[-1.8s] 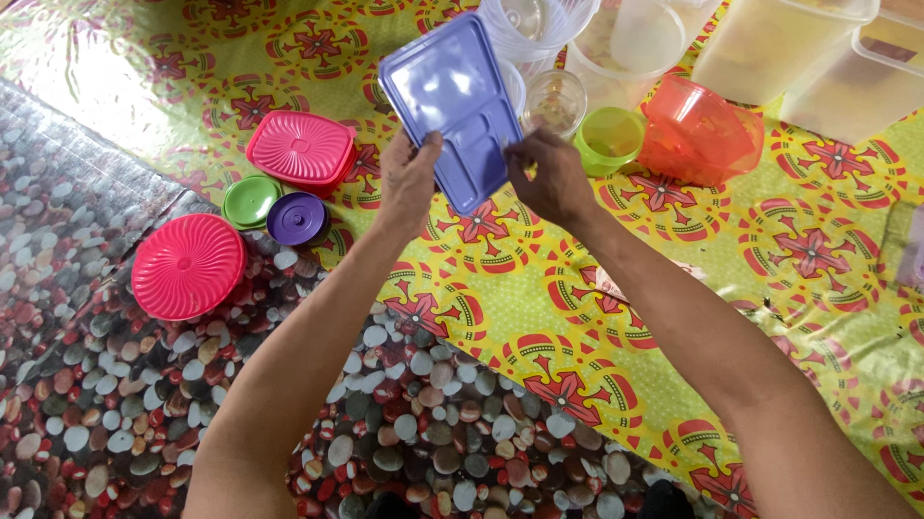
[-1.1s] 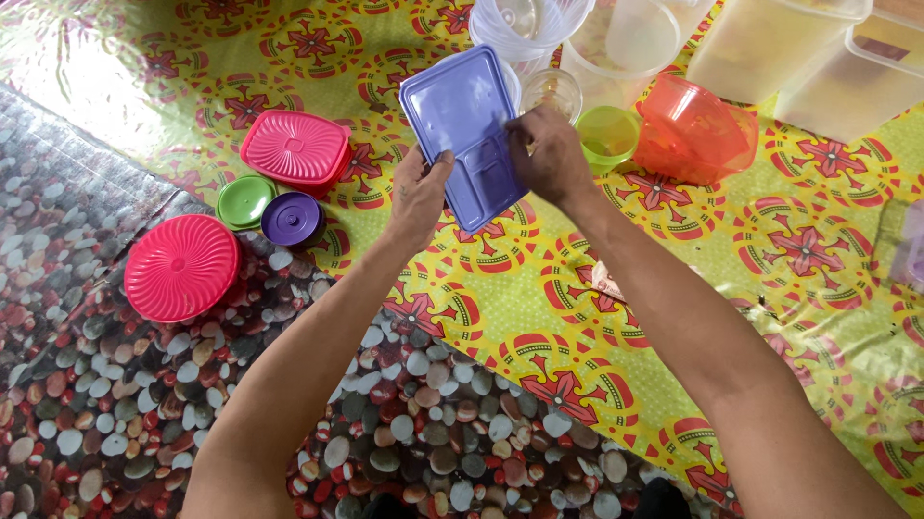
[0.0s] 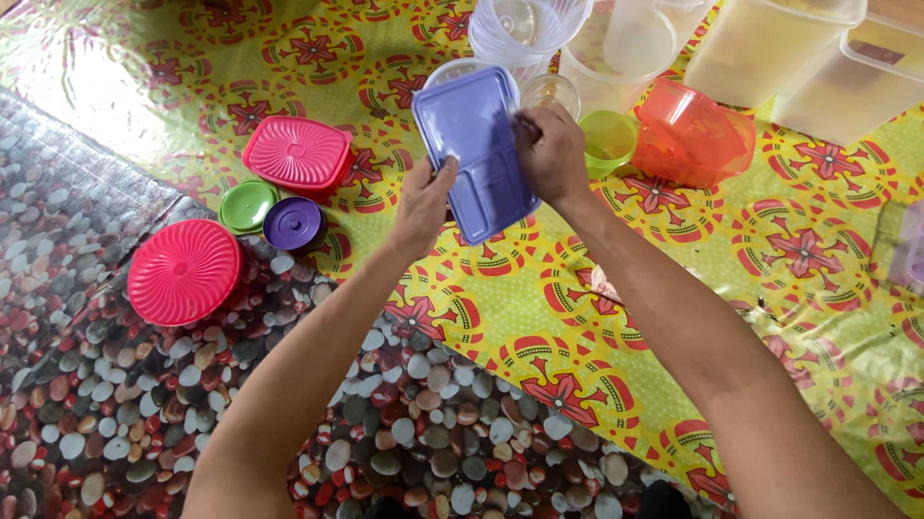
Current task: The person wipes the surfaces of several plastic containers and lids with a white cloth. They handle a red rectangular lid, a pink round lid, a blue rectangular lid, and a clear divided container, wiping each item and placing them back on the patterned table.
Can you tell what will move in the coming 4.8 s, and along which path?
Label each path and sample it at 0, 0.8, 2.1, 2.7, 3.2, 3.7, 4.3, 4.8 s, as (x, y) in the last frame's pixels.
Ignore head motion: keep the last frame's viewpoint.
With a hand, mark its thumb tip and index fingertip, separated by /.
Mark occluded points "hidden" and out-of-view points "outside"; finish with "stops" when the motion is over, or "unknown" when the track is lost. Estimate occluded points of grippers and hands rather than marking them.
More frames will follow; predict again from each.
blue rectangular lid: (475, 153) (482, 143) (432, 174) (459, 183) (477, 180) (474, 185) (468, 182) (463, 173)
small white cloth: (479, 144) (433, 145) (503, 156) (491, 129) (455, 127) (450, 137) (481, 128) hidden
left hand: (454, 159)/(453, 178) (430, 152)/(453, 151) (373, 152)/(377, 173) (406, 168)/(425, 174) (444, 186)/(448, 161) (443, 187)/(448, 158) (424, 187)/(428, 164) (415, 189)/(425, 161)
right hand: (518, 126)/(518, 121) (456, 166)/(451, 153) (489, 164)/(485, 157) (495, 143)/(498, 127) (462, 149)/(455, 135) (464, 150)/(455, 141) (488, 142)/(483, 135) (516, 125)/(514, 132)

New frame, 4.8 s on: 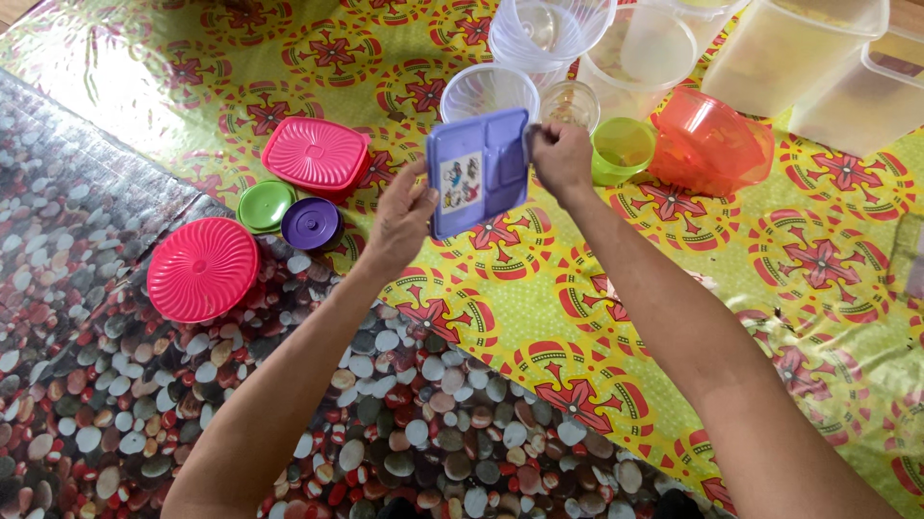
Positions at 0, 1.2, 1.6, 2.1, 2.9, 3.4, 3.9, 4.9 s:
blue rectangular lid: (479, 173) (451, 132) (459, 138) (465, 138) (507, 163) (489, 147) (482, 148) (468, 129)
small white cloth: hidden (488, 163) hidden hidden (457, 127) (479, 111) (467, 113) (467, 129)
left hand: (432, 187)/(442, 160) (410, 152)/(407, 124) (420, 155)/(416, 130) (422, 157)/(423, 128) (459, 175)/(464, 155) (459, 186)/(449, 138) (448, 185)/(444, 138) (429, 175)/(422, 130)
right hand: (532, 126)/(530, 132) (498, 178)/(494, 173) (476, 202)/(472, 196) (456, 209)/(455, 201) (467, 136)/(465, 125) (489, 123)/(484, 102) (477, 138)/(470, 114) (473, 150)/(468, 132)

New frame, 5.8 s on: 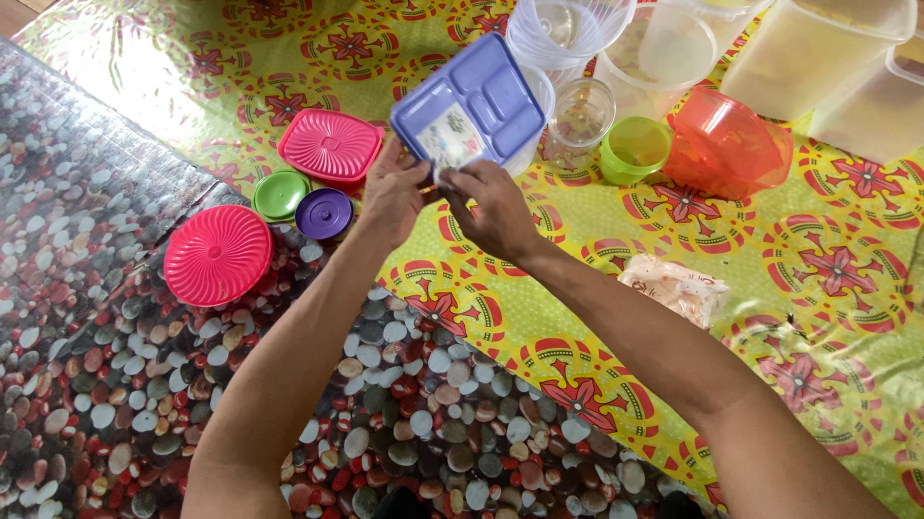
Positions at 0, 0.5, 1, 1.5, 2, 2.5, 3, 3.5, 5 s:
blue rectangular lid: (469, 114) (482, 116) (485, 141) (499, 170) (498, 172) (495, 168) (480, 147) (485, 154) (476, 134)
small white cloth: (443, 174) (447, 157) (474, 170) (527, 107) (546, 103) (550, 101) (501, 129) (494, 130) (515, 117)
left hand: (425, 162)/(420, 121) (435, 163)/(434, 127) (439, 174)/(442, 149) (459, 193)/(454, 162) (462, 197)/(458, 167) (458, 194)/(454, 167) (438, 177)/(436, 151) (445, 180)/(442, 152) (438, 171)/(433, 140)
right hand: (453, 193)/(446, 177) (460, 178)/(451, 161) (485, 186)/(477, 168) (526, 124)/(528, 113) (542, 118)/(547, 108) (550, 114)/(551, 103) (508, 146)/(505, 133) (501, 151)/(497, 135) (523, 138)/(517, 121)

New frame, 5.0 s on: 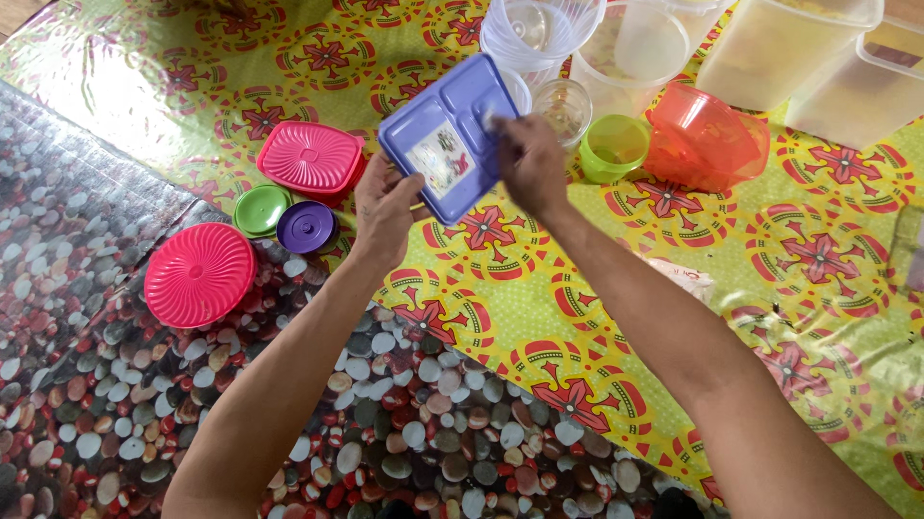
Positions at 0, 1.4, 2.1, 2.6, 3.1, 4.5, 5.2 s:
blue rectangular lid: (453, 138) (475, 147) (470, 172) (482, 197) (479, 194) (471, 184) (486, 182)
small white cloth: (491, 120) hidden (495, 100) (489, 106) (483, 114) (481, 112) (536, 101)
left hand: (417, 178)/(411, 147) (437, 196)/(447, 165) (434, 198)/(439, 172) (452, 194)/(460, 193) (462, 202)/(472, 188) (453, 192)/(460, 194) (454, 201)/(461, 202)
right hand: (500, 140)/(493, 123) (466, 150)/(455, 122) (512, 116)/(504, 97) (502, 116)/(491, 106) (498, 126)/(485, 104) (495, 134)/(480, 111) (538, 114)/(528, 103)

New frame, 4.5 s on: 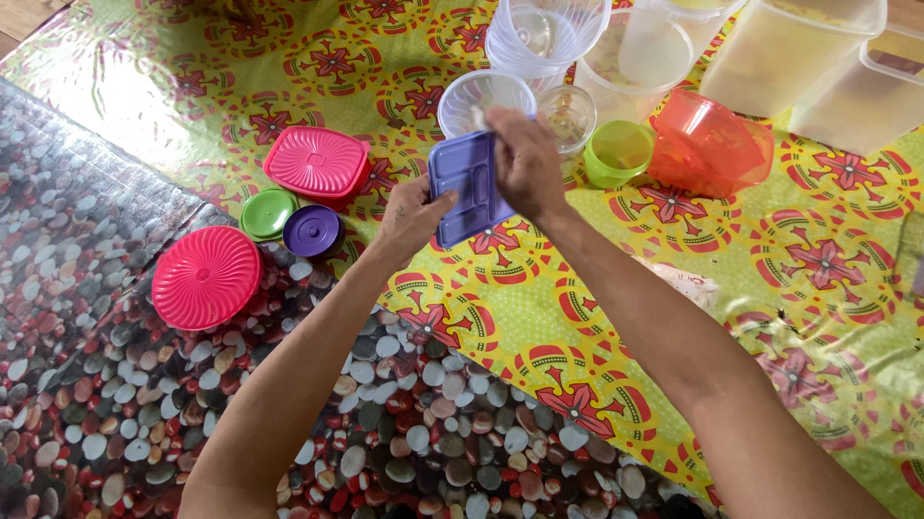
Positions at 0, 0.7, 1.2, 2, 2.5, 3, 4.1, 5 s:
blue rectangular lid: (471, 187) (486, 186) (469, 196) (473, 149) (448, 192) (388, 179) (297, 145) (293, 160)
small white cloth: (481, 117) (535, 105) (498, 116) (521, 170) (520, 195) (448, 205) (426, 183) (597, 162)
left hand: (453, 196)/(460, 197) (453, 205)/(461, 206) (451, 199)/(457, 201) (454, 170)/(464, 164) (432, 226)/(450, 201) (382, 223)/(395, 227) (306, 176)/(308, 187) (529, 169)/(525, 172)
right hand: (494, 138)/(479, 115) (537, 118)/(528, 107) (503, 131)/(491, 115) (521, 166)/(512, 179) (506, 174)/(509, 191) (437, 176)/(442, 193) (429, 189)/(425, 188) (603, 173)/(605, 164)

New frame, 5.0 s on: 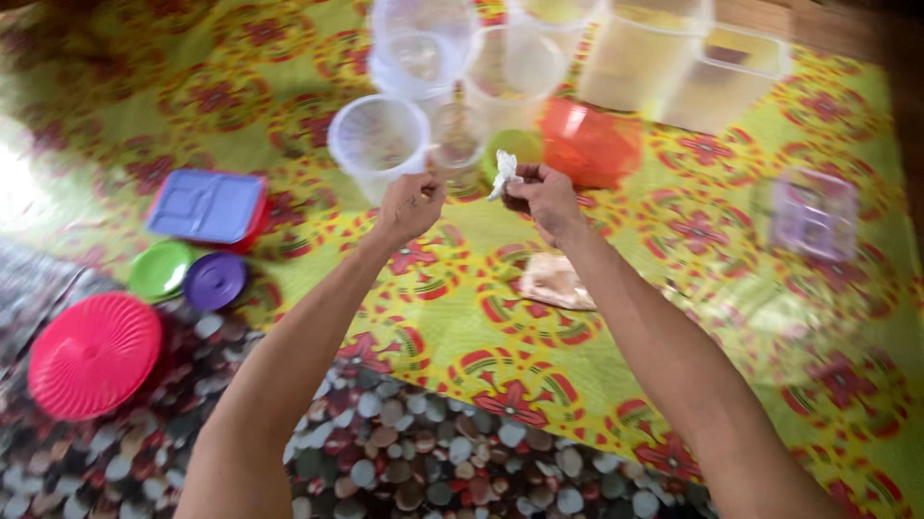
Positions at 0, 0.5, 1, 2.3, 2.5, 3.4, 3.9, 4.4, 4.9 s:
small white cloth: (504, 173) (685, 204) (755, 229) (710, 241) (681, 232) (468, 198) (402, 233) (416, 243) (410, 221)
clear divided container: (814, 215) (814, 215) (814, 215) (709, 177) (671, 164) (434, 258) (401, 274) (428, 266) (420, 262)
left hand: (440, 189)/(437, 192) (617, 208)/(608, 208) (707, 231)/(701, 229) (671, 185)/(657, 195) (634, 180)/(624, 188) (421, 295)/(399, 265) (391, 317)/(370, 281) (417, 306)/(385, 258) (412, 308)/(383, 262)
right hand: (511, 184)/(512, 173) (691, 214)/(691, 211) (756, 240)/(762, 234) (715, 244)/(716, 235) (692, 234)/(691, 225) (482, 202)/(471, 192) (409, 234)/(407, 227) (395, 238)/(386, 227) (399, 226)/(395, 217)

